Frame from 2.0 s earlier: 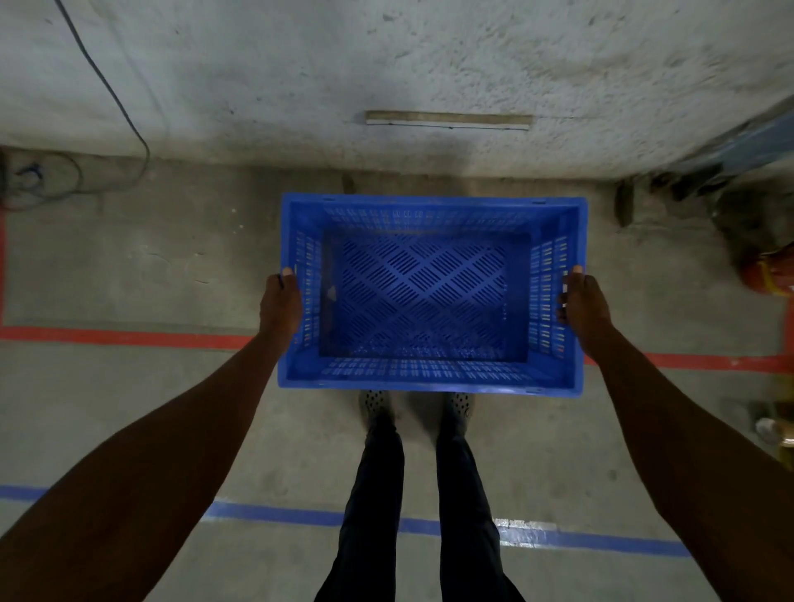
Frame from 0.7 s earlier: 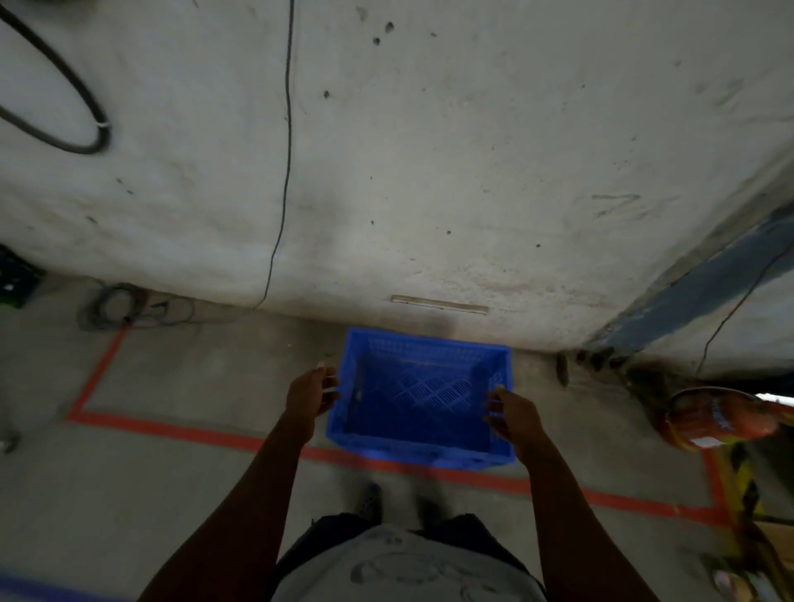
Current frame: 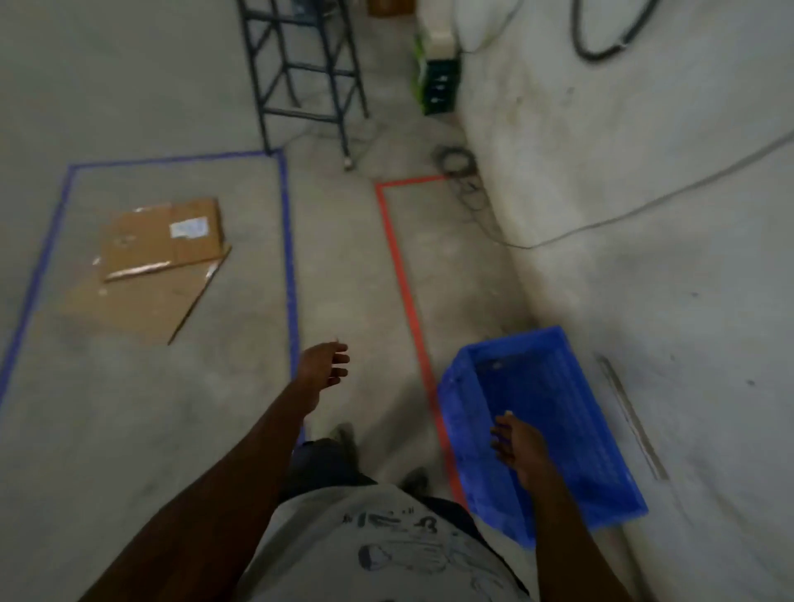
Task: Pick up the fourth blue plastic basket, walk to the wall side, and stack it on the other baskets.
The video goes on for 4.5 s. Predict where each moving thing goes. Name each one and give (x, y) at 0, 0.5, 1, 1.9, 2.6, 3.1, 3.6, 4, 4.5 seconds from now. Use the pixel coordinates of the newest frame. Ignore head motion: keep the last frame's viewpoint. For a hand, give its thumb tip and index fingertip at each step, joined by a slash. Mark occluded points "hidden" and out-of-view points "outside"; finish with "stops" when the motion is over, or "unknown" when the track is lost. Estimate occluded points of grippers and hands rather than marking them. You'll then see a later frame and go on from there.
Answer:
left hand: (338, 344)/(349, 354) (35, 538)/(64, 529) outside outside outside outside outside outside outside
right hand: (505, 417)/(495, 428) (287, 420)/(284, 429) outside outside outside outside outside outside outside

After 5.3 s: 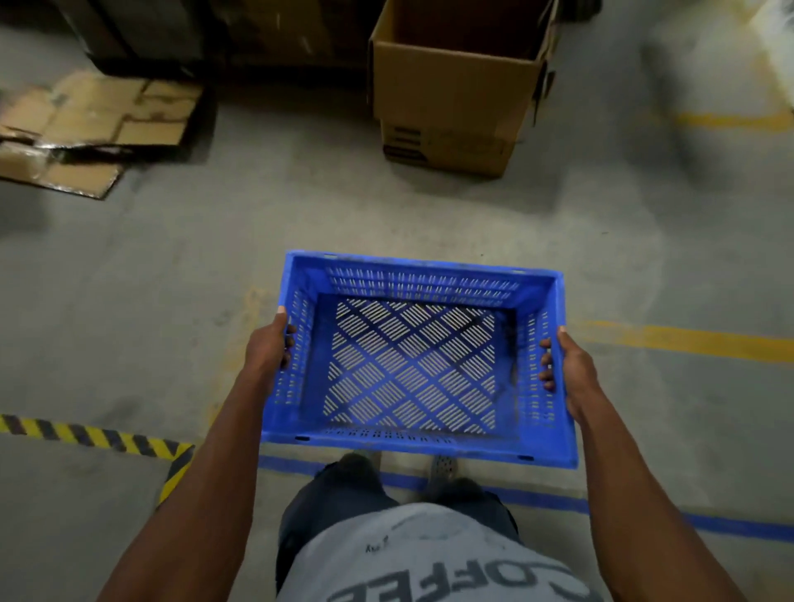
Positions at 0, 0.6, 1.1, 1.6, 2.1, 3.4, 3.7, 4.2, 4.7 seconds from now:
blue plastic basket: (421, 360) (443, 374) (561, 532) outside outside hidden hidden hidden hidden
left hand: (281, 308)/(295, 333) (335, 261)/(340, 292) (543, 343)/(515, 362) outside outside unknown
right hand: (560, 330)/(540, 348) (607, 415)/(575, 425) outside outside outside unknown

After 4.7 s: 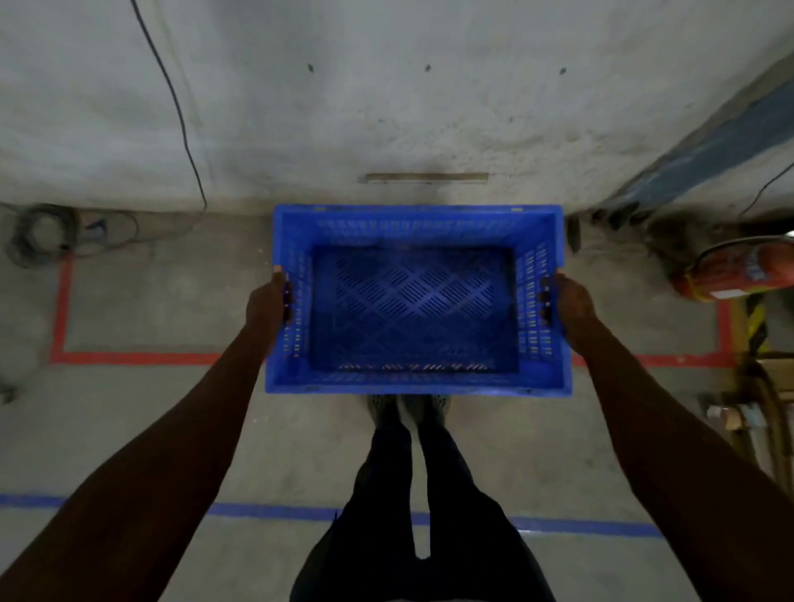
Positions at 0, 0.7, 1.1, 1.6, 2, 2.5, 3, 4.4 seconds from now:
blue plastic basket: (419, 300) (421, 284) (420, 288) (417, 305) stops
left hand: (279, 268)/(292, 293) (293, 275)/(286, 277) (299, 338)/(278, 296) (293, 323)/(275, 290) (297, 326)/(282, 290) (305, 326)/(289, 291) (296, 325)/(282, 285) (302, 323)/(287, 284)
right hand: (558, 273)/(541, 288) (551, 253)/(538, 273) (541, 319)/(564, 276) (544, 347)/(560, 293) (544, 333)/(561, 291) (552, 332)/(569, 290) (542, 346)/(559, 301) (548, 338)/(565, 292)

